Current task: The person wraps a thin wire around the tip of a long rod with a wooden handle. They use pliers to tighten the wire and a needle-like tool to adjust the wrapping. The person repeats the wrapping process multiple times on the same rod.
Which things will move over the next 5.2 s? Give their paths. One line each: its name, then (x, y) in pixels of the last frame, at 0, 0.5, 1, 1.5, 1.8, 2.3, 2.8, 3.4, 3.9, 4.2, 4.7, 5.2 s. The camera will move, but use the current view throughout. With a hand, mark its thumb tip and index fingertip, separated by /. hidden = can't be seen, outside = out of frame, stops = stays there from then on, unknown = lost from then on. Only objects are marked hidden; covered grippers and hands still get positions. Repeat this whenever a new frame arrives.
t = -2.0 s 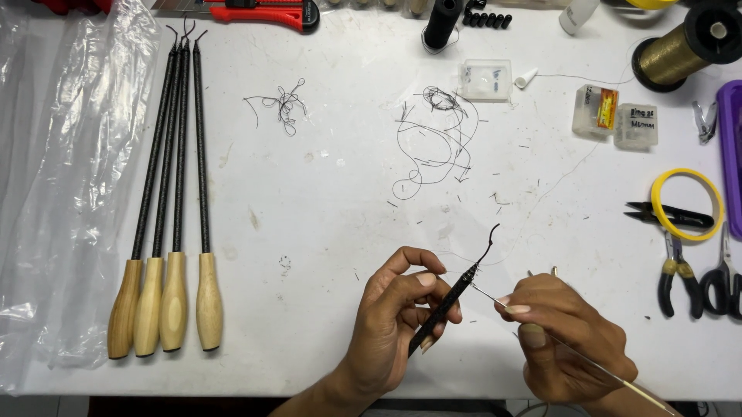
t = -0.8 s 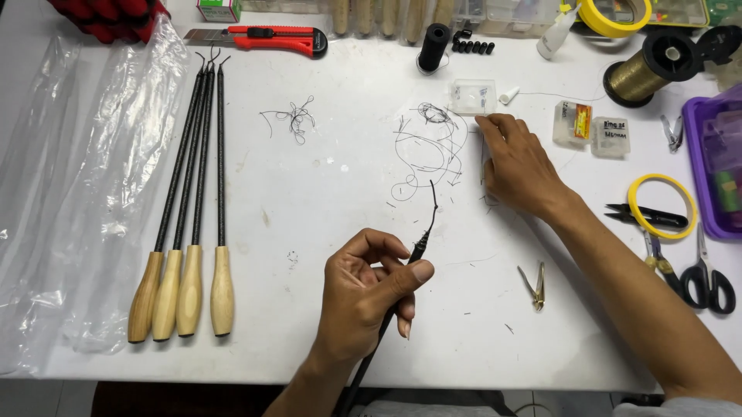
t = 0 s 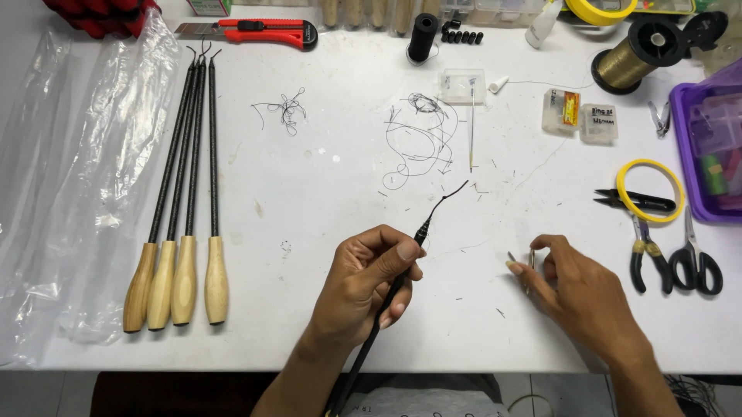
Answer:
black rod with wooden handle: (387, 303) (400, 311) (413, 325) (416, 332) (418, 336) (420, 338) (422, 338) (423, 338) (403, 324) (384, 319) (350, 328) (292, 329)
gold nail clipper: (527, 273) (552, 277) (539, 288) (532, 297) (521, 308) (516, 308) (516, 307) (517, 307) (539, 271) (545, 277) (547, 291) (547, 291)
thin gold wire: (464, 248) (447, 254) (430, 259) (436, 246) (520, 252) (511, 195) hidden hidden hidden hidden hidden (435, 269)
left hand: (412, 246)/(414, 262) (446, 274)/(445, 258) (468, 290)/(467, 294) (475, 301)/(476, 302) (476, 312)/(481, 313) (475, 318)/(478, 317) (477, 320)/(477, 321) (479, 321)/(480, 320) (462, 291)/(466, 293) (440, 267)/(443, 268) (398, 264)/(404, 265) (308, 251)/(312, 254)
right hand: (517, 272)/(536, 253) (549, 283)/(550, 288) (550, 309)/(540, 294) (538, 320)/(583, 276) (518, 337)/(572, 320) (507, 340)/(569, 320) (513, 337)/(566, 316) (519, 334)/(567, 314) (531, 272)/(563, 229) (520, 272)/(547, 258) (466, 283)/(445, 281) (537, 280)/(529, 284)

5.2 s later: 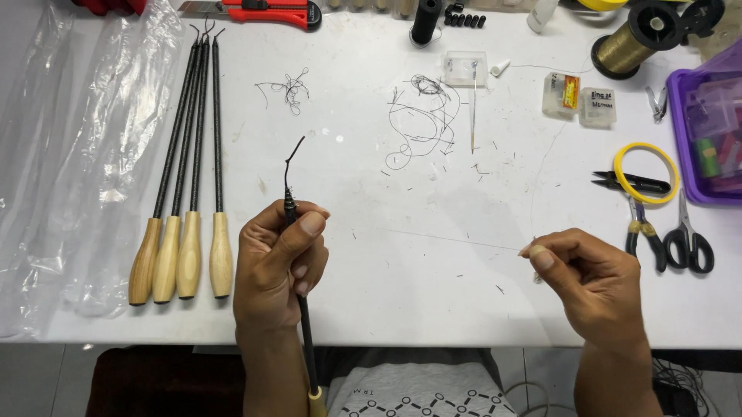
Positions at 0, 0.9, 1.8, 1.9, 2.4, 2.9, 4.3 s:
black rod with wooden handle: (301, 294) (410, 305) (403, 305) (400, 305) (393, 298) (416, 299) (429, 307)
thin gold wire: (441, 239) (525, 259) (509, 257) (507, 257) (499, 256) (485, 266) (488, 274)
left hand: (316, 219)/(321, 222) (493, 269)/(484, 283) (474, 261)/(465, 275) (471, 261)/(459, 279) (457, 246)/(450, 261) (459, 254)/(461, 260) (466, 275)/(463, 247)
right hand: (539, 253)/(530, 257) (554, 258)/(549, 263) (510, 277)/(471, 209) (506, 270)/(462, 226) (510, 259)/(507, 263) (497, 274)/(497, 267) (500, 280)/(501, 271)

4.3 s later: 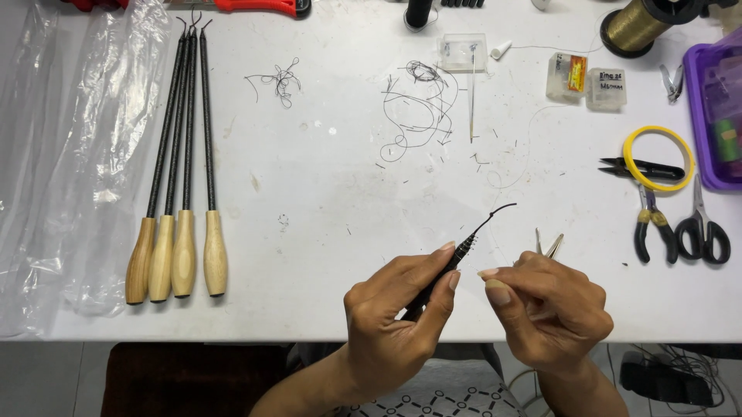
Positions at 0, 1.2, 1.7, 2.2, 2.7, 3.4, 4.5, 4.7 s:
thin gold wire: (478, 275) (487, 260) (477, 262) (472, 253) (475, 261) (482, 259) stops
left hand: (453, 276)/(449, 248) (441, 269)/(467, 254) (448, 273)/(472, 263) (469, 268)/(459, 247) (459, 259)/(460, 254) (455, 256)/(454, 251) (464, 255)/(462, 248) (464, 254)/(463, 247)
right hand: (491, 280)/(492, 271) (495, 275)/(485, 234) (478, 267)/(474, 242) (481, 252)/(480, 238) (482, 255)/(481, 241) (500, 264)/(497, 262) stops

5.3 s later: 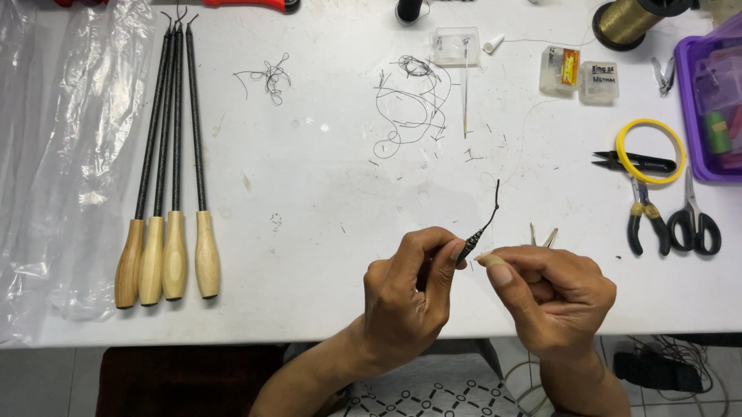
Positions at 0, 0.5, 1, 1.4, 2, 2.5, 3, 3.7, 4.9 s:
black rod with wooden handle: (420, 307) (418, 311) (424, 314) (424, 305) (415, 304) (404, 307) (410, 313) (411, 318) (414, 324)
thin gold wire: (474, 259) (474, 263) (482, 266) (478, 257) (474, 252) (490, 263) (492, 268) (497, 277) (496, 279)
left hand: (456, 250)/(454, 243) (456, 255)/(454, 250) (462, 256)/(462, 259) (464, 265)/(450, 245) (460, 264)/(456, 245) (445, 279)/(447, 249) (440, 273)/(461, 256) (454, 284)/(466, 268) (459, 275)/(473, 307)
right hand: (495, 263)/(491, 256) (487, 266)/(483, 255) (488, 264)/(486, 264) (485, 252)/(487, 253) (502, 268)/(489, 250) (521, 267)/(523, 272) (520, 266)/(519, 270) (524, 280)/(527, 291) (520, 282)/(524, 291)

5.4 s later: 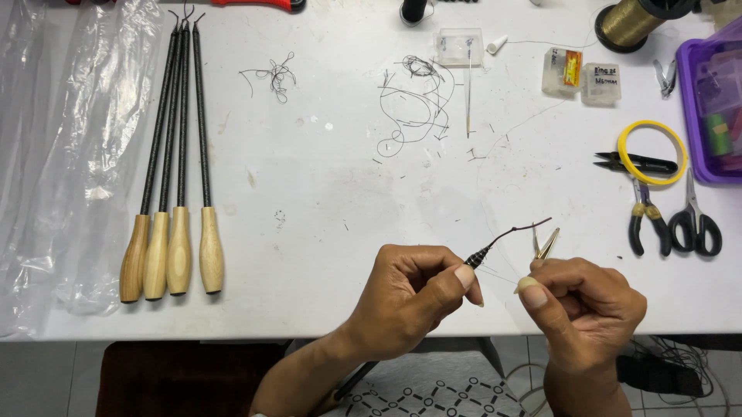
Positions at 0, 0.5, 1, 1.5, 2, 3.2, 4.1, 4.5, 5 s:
left hand: (468, 271)/(475, 302) (471, 277)/(481, 297) (472, 275)/(479, 299) (476, 283)/(479, 282) (466, 270)/(483, 297) (483, 291)/(466, 284) (472, 273)/(485, 299) (471, 271)/(482, 300) (495, 289)/(491, 268)

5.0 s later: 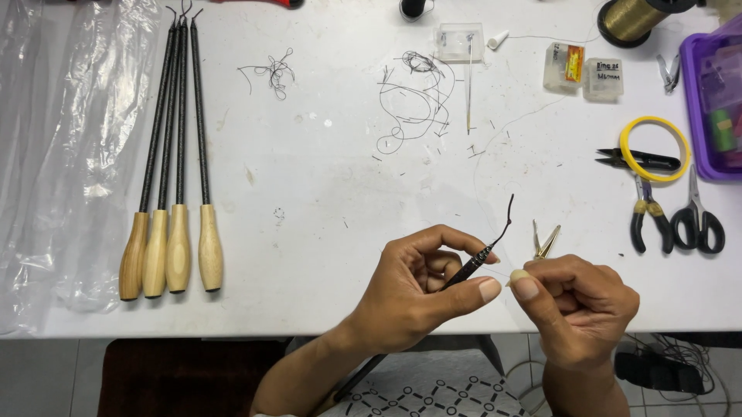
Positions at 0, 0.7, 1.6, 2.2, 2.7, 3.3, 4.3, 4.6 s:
black rod with wooden handle: (424, 312) (402, 273) (383, 237) (378, 235) (372, 234) (371, 234) (373, 243) (372, 243)
long needle-like tool: (470, 85) (470, 85) (470, 66) (514, 26) (509, 29) (507, 30) (486, 200) (483, 200)
thin gold wire: (501, 273) (470, 205) stops
left hand: (495, 287)/(491, 265) (459, 220)/(457, 229) (430, 179)/(426, 193) (421, 179)/(419, 194) (416, 179)/(415, 195) (415, 178)/(413, 192) (427, 185)/(428, 194) (427, 185)/(428, 194)
right hand: (521, 276)/(521, 282) (499, 218)/(487, 188) (482, 64)/(467, 53) (496, 22)/(486, 26) (489, 26)/(478, 33) (489, 26)/(475, 40) (469, 204)/(456, 196) (466, 203)/(453, 195)

